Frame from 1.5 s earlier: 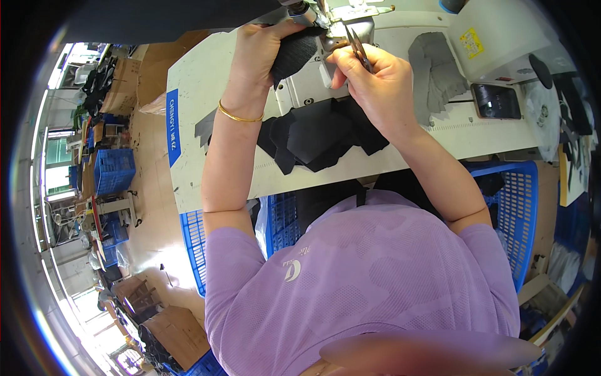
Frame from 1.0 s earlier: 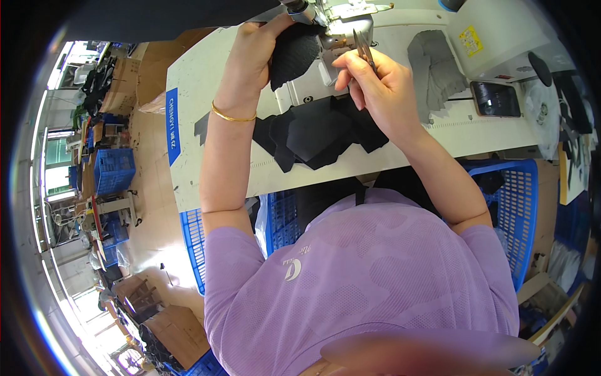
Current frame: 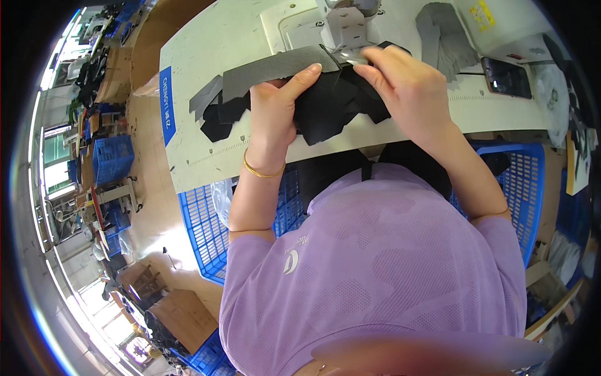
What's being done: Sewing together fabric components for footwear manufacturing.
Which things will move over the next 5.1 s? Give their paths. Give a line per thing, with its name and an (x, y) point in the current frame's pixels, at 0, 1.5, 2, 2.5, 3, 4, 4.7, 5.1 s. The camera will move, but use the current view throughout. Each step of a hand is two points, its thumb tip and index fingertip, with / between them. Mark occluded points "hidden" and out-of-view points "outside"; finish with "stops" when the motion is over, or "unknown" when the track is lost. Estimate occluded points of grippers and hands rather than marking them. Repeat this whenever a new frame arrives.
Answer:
metal thread snips: (357, 59) (257, 65) (284, 38) (388, 69) (428, 39) (426, 26) (407, 52) (407, 65)
black fabric panel with gray strip: (315, 96) (228, 99) (220, 107) stops
black fabric panel: hidden (248, 78) (259, 41) (337, 77) (344, 105) (338, 99) (363, 93) (358, 97)
gray fabric strip: hidden hidden hidden hidden hidden (428, 56) (313, 65) (300, 76)
left hand: (315, 66)/(314, 57) (239, 103)/(225, 91) (342, 113)/(315, 75) (278, 80)/(266, 64) (349, 91)/(352, 85) (337, 72)/(339, 74) (349, 60)/(345, 50) (341, 53)/(341, 53)
right hand: (359, 72)/(375, 62) (252, 74)/(257, 61) (268, 40)/(278, 29) (360, 74)/(365, 84) (427, 36)/(422, 23) (428, 32)/(428, 23) (367, 54)/(368, 54) (366, 61)/(369, 64)

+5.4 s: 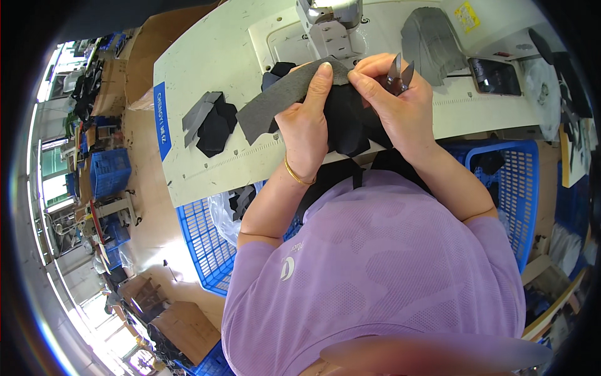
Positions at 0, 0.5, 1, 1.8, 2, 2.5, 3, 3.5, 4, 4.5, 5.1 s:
metal thread snips: (399, 75) (398, 83) (395, 92) (367, 53) (364, 29) (364, 23) (360, 21) (361, 23) (352, 34) (344, 56) (362, 79)
black fabric panel: (342, 111) (341, 114) (338, 114) (307, 80) (298, 52) (298, 40) (292, 42) (282, 33) (281, 29) (277, 30) (268, 77)
gray fabric strip: (286, 91) (285, 89) (283, 88) (257, 43) (249, 18) (251, 5) outside outside outside outside (216, 52)
left hand: (324, 72)/(326, 74) (324, 70)/(326, 78) (327, 69)/(328, 75) (309, 36)/(310, 38) (302, 16)/(306, 20) (304, 7)/(306, 7) (301, 12)/(307, 12) (293, 7)/(297, 2) (278, 0)/outside outside (253, 45)/(250, 39)
right hand: (355, 76)/(360, 78) (366, 75)/(350, 83) (356, 84)/(350, 88) (332, 49)/(334, 67) (330, 29)/(334, 50) (332, 24)/(330, 51) (330, 23)/(330, 51) (326, 27)/(315, 38) (321, 37)/(312, 52) (315, 60)/(312, 76) (350, 85)/(350, 79)

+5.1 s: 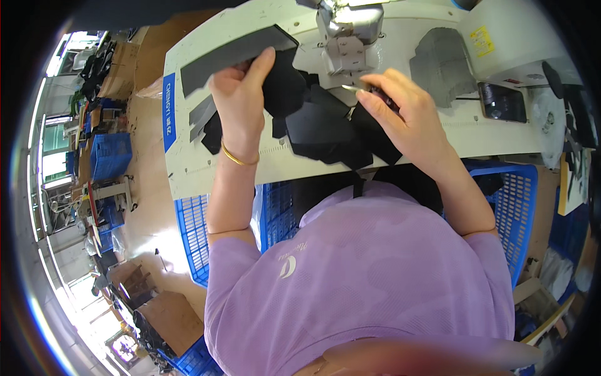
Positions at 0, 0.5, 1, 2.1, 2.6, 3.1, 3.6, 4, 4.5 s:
metal thread snips: (374, 94) (306, 83) (397, 105) (341, 122) (417, 57) (405, 61) (384, 70) (386, 81) (390, 99)
black fabric panel: (284, 85) (285, 126) (220, 126) stops
gray fabric strip: (235, 53) (244, 98) (212, 110) stops
black fabric panel: hidden hidden hidden (231, 84) (319, 115) (318, 103) (344, 115) (342, 114) (346, 121)
gray fabric strip: hidden hidden hidden hidden (415, 77) (421, 26) (298, 79) (283, 90) (285, 87)
left hand: (270, 49)/(268, 42) (278, 92)/(276, 88) (267, 114)/(241, 93) (210, 77)/(208, 68) (307, 78)/(313, 77) (303, 66)/(304, 65) (334, 83)/(337, 75) (328, 73)/(330, 67) (335, 74)/(337, 70)
right hand: (362, 99)/(362, 93) (307, 94)/(326, 90) (376, 99)/(383, 98) (350, 121)/(339, 103) (420, 61)/(421, 52) (458, 36)/(458, 30) (354, 68)/(364, 74) (355, 75)/(362, 81) (357, 87)/(359, 93)

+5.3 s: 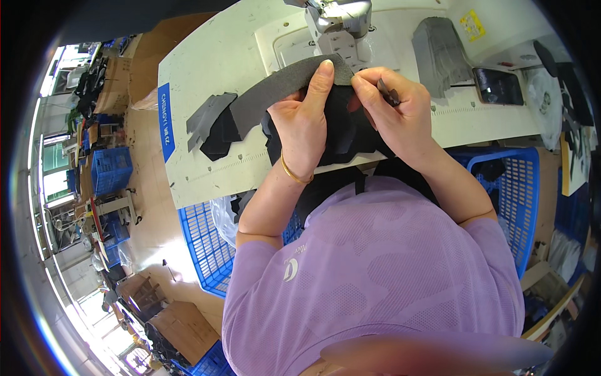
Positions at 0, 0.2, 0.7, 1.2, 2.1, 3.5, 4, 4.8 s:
metal thread snips: (388, 92) (384, 85) (371, 32) (363, 32) (363, 36) (328, 75) (334, 78) (338, 85)
black fabric panel: (338, 113) (334, 104) (312, 63) (301, 60) (297, 47) (281, 112) (232, 127) (229, 131)
gray fabric strip: (281, 84) (278, 74) (257, 18) (259, 8) (262, 1) (225, 82) (204, 109) (210, 117)
left hand: (328, 64)/(333, 65) (321, 52)/(326, 56) (316, 15)/(319, 19) (308, 13)/(311, 15) (298, 8)/(303, 4) (268, 80)/(266, 77) (215, 111)/(210, 106) (331, 135)/(303, 104)
right hand: (355, 83)/(353, 89) (351, 73)/(351, 80) (342, 29)/(339, 52) (337, 31)/(336, 58) (336, 37)/(325, 51) (322, 85)/(339, 75) (325, 90)/(341, 79) (330, 91)/(323, 79)

